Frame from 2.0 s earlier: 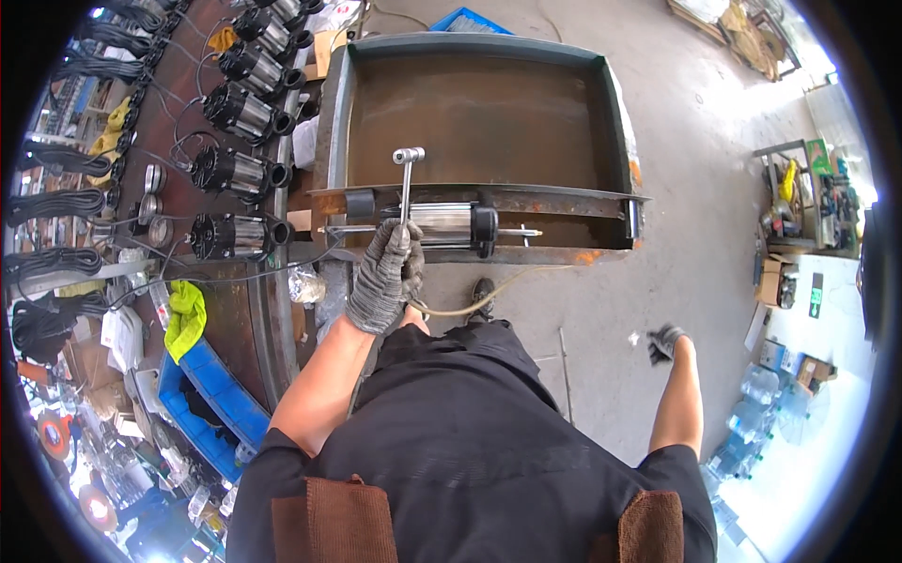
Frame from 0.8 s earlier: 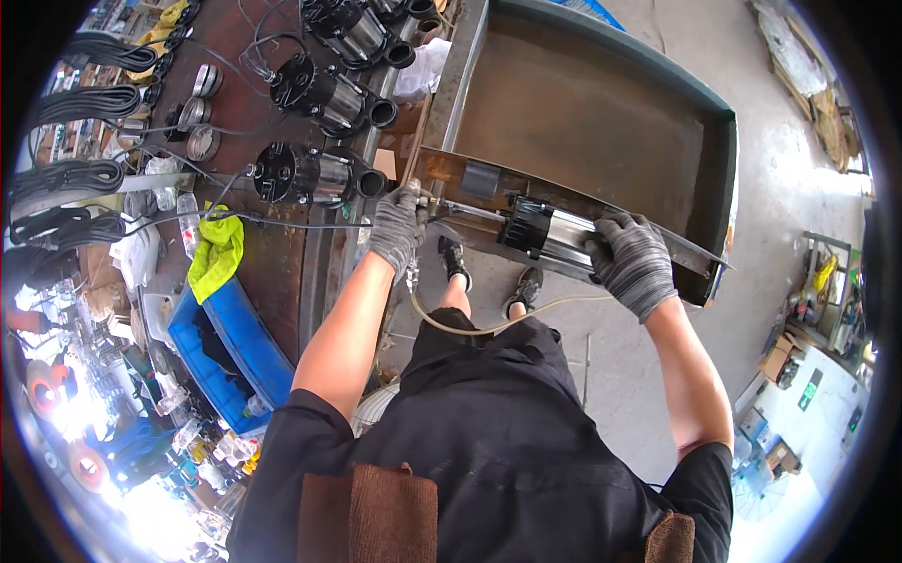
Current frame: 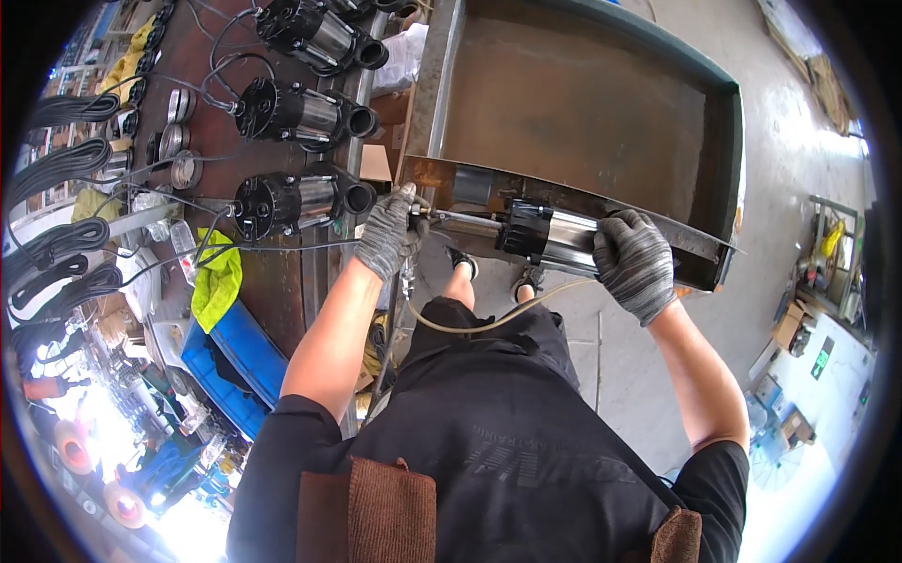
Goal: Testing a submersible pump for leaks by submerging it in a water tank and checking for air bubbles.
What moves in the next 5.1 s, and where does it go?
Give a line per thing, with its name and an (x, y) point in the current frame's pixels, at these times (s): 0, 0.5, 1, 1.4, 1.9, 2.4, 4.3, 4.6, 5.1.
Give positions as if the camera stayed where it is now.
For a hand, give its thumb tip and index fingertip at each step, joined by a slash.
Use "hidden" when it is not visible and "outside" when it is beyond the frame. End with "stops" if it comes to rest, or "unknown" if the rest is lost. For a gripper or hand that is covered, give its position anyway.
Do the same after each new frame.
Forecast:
black and steel submersible pump: (564, 238) (563, 237) (557, 235) (543, 226) (543, 226) (559, 231) (550, 138) (549, 140) (543, 142)
metal air chuck with hose: (410, 253) (409, 253) (407, 254) (648, 282) (717, 278) (729, 274) stops
metal valve rod with brass tip: (652, 275) (652, 275) (652, 275) (652, 275) (652, 275) hidden hidden (611, 153) (606, 154)
metal T-handle plug rod: (467, 220) (467, 219) (466, 220) (472, 224) (472, 224) (471, 220) (480, 128) stops
left hand: (412, 185)/(419, 203) (418, 187)/(425, 206) (403, 187)/(411, 202) (673, 287)/(671, 251) (409, 235)/(398, 215) (393, 251)/(385, 226) (403, 137)/(409, 132) (408, 136)/(404, 133) (400, 138)/(401, 131)
right hand: (605, 236)/(606, 229) (603, 238)/(605, 227) (596, 249)/(599, 229) (635, 308)/(640, 302) (707, 283)/(712, 287) (617, 239)/(617, 228) (588, 129)/(583, 117) (603, 129)/(588, 120) (608, 139)/(591, 129)

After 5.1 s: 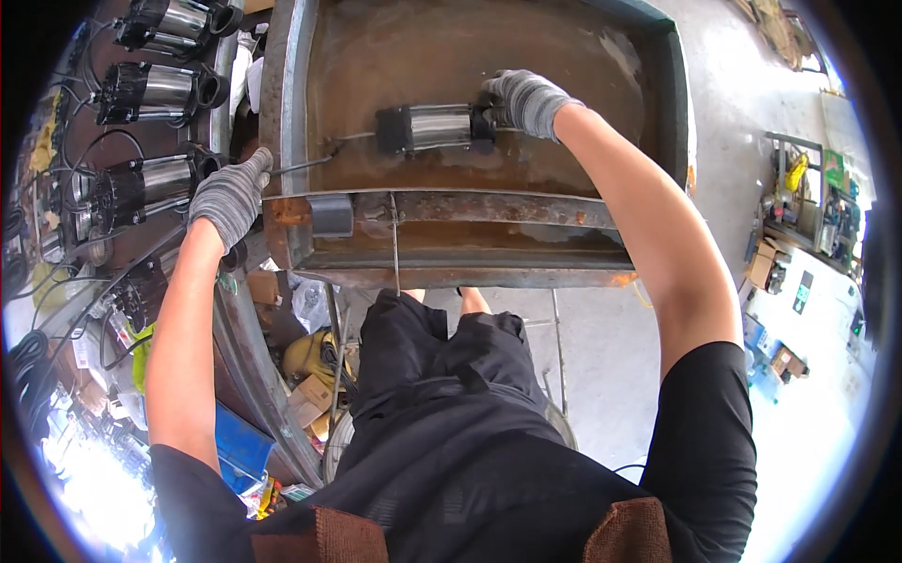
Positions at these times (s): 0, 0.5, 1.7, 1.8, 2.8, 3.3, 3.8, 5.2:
black and steel submersible pump: (437, 128) (435, 132) (461, 131) (456, 132) (433, 140) (430, 144) stops
metal valve rod with brass tip: (509, 129) hidden (524, 126) (531, 125) (497, 145) stops
left hand: (263, 171)/(267, 160) (387, 95)/(387, 91) (492, 103)/(486, 124) (492, 105)/(482, 121) (450, 128)/(438, 123) (448, 127)/(436, 123) stops
right hand: (509, 111)/(488, 103) (492, 112)/(486, 107) (554, 122)/(554, 116) (570, 129)/(572, 127) (628, 157)/(634, 167) stops

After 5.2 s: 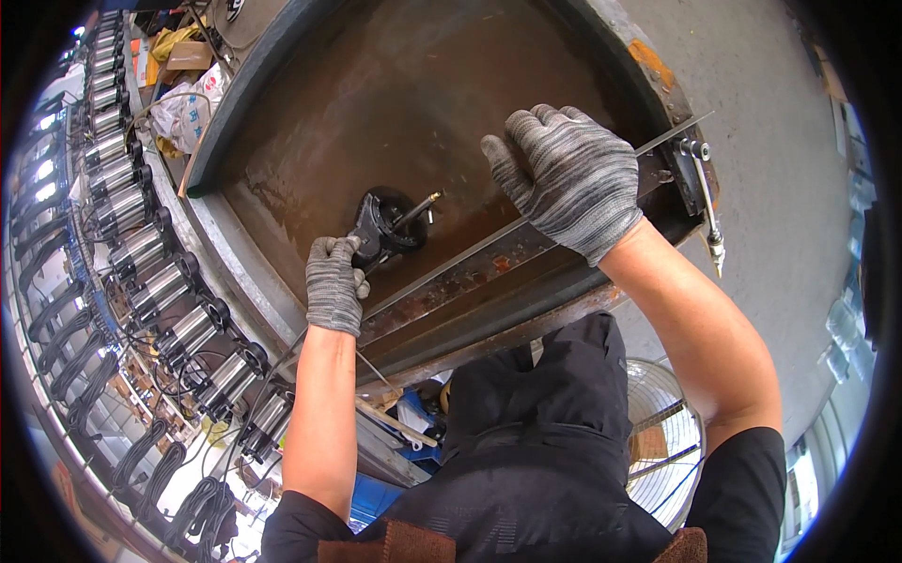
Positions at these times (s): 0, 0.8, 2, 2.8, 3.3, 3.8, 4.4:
black and steel submersible pump: (388, 225) (385, 224) (338, 474) (334, 458) (362, 415) (363, 415) (346, 443)
metal valve rod with brass tip: (417, 211) (414, 215) (496, 311) (498, 341) (522, 295) (524, 297) (496, 330)
metal T-handle plug rod: hidden hidden (338, 376) (343, 373) (352, 360) (348, 370) (341, 381)
left hand: (354, 237)/(343, 244) (345, 243)/(327, 258) (385, 398)/(374, 386) (320, 369)/(321, 354) (335, 360)/(343, 356) (331, 368)/(338, 357) (329, 383)/(327, 371)
right hand: (504, 140)/(526, 139) (505, 140)/(525, 134) (496, 311)/(489, 286) (498, 340)/(492, 323) (513, 273)/(498, 270) (508, 307)/(526, 293) (512, 331)/(500, 314)

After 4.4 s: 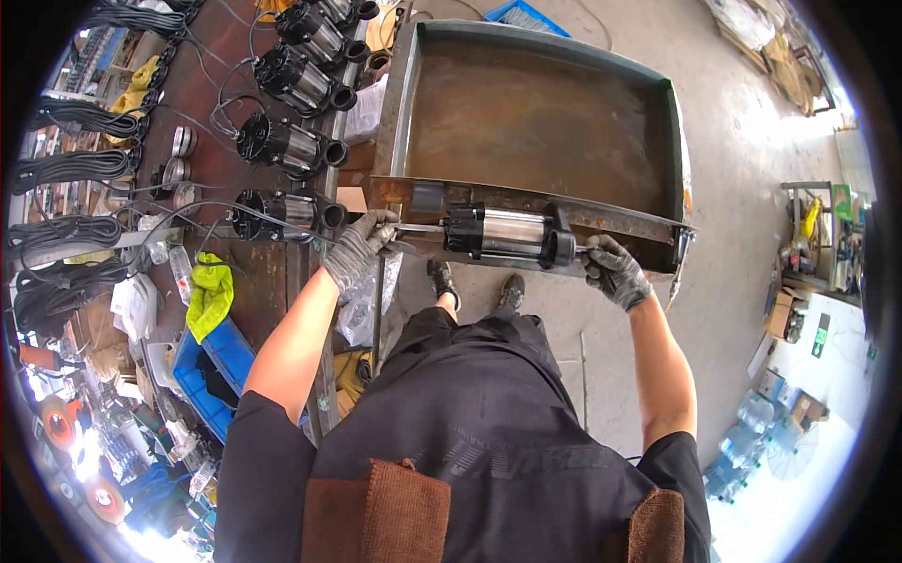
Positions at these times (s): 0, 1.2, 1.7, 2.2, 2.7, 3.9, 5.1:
black and steel submersible pump: (509, 234) (509, 234) (518, 234) (528, 240) (528, 240) (528, 240) (496, 238)
metal valve rod with brass tip: (586, 249) (585, 248) (585, 243) (656, 239) (669, 243) (670, 258) hidden
metal T-handle plug rod: (416, 228) (416, 219) (410, 198) stops
left hand: (392, 225)/(396, 217) (385, 204)/(391, 216) (351, 188)/(350, 191) (519, 346)/(519, 277) (540, 376)/(537, 311) (499, 397)/(496, 345) (316, 420)/(332, 372)
right hand: (600, 251)/(594, 242) (580, 231)/(577, 253) (590, 228)/(586, 224) (665, 251)/(660, 250) (670, 262)/(671, 262) (660, 281)/(663, 272) (561, 240)/(574, 216)

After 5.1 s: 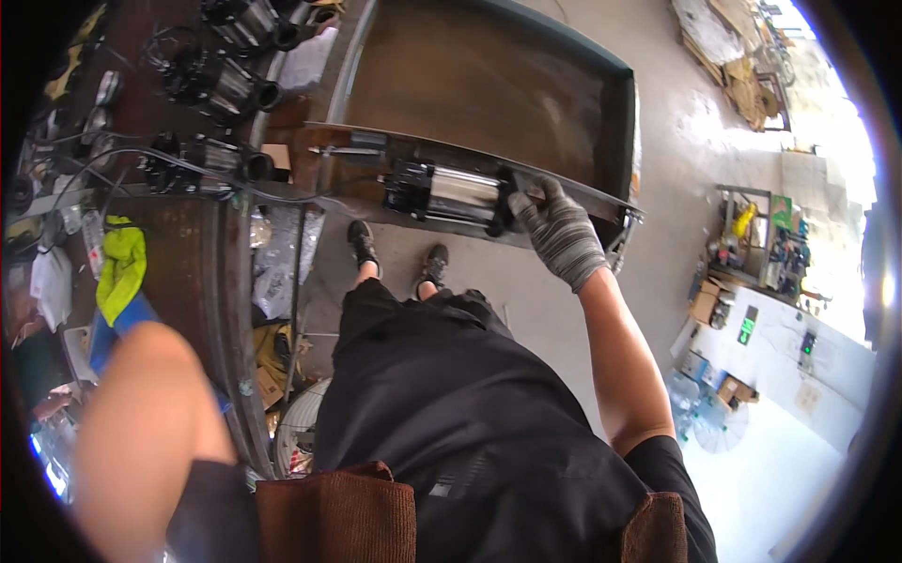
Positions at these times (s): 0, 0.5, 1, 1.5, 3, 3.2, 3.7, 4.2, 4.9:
black and steel submersible pump: (455, 196) (518, 202) (541, 210) (531, 202) (181, 267) stops
black and steel submersible pump: (202, 165) (202, 165) (202, 165) (202, 165) (202, 165) (202, 165) (210, 165) (421, 187) (435, 189)
left hand: (277, 483)/(282, 383) (301, 201)/(309, 182) (422, 139)/(458, 139) (433, 175)/(473, 184) (92, 281)/(100, 275) (124, 274)/(127, 278) (141, 145)/(185, 162) (305, 145)/(331, 165) (397, 184)/(379, 174)
right hand: (517, 207)/(531, 183) (560, 226)/(552, 205) (565, 211)/(562, 193) (547, 220)/(545, 204) (195, 253)/(205, 252) (209, 271)/(216, 262) (323, 209)/(327, 202) (496, 200)/(491, 179) (604, 248)/(617, 254)

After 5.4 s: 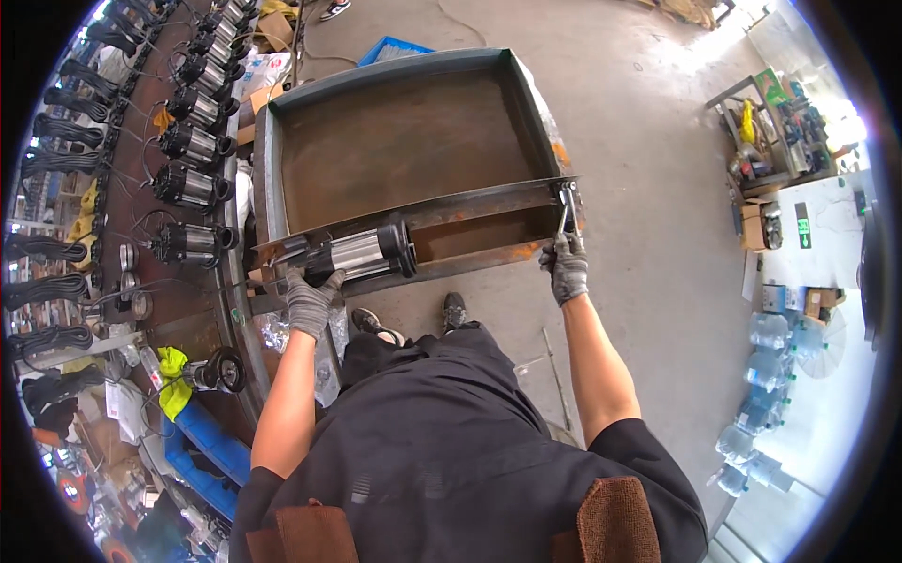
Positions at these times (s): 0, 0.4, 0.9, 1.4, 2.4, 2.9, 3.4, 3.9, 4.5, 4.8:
metal valve rod with brass tip: (562, 222) (477, 232) (437, 250) (436, 245) (430, 262) (435, 250) stops
left hand: (297, 261)/(307, 254) (330, 267)/(316, 264) (344, 272)/(317, 262) (406, 246)/(408, 234) (402, 250)/(415, 241) (295, 260)/(281, 251) (327, 271)/(305, 267) stops
right hand: (559, 233)/(556, 236) (495, 244)/(489, 235) (453, 256)/(448, 253) (462, 255)/(453, 247) (458, 270)/(447, 269) (455, 253)/(452, 249) (436, 244)/(434, 237) (440, 240)/(448, 239) (436, 247)/(436, 250) (438, 230)/(431, 244)

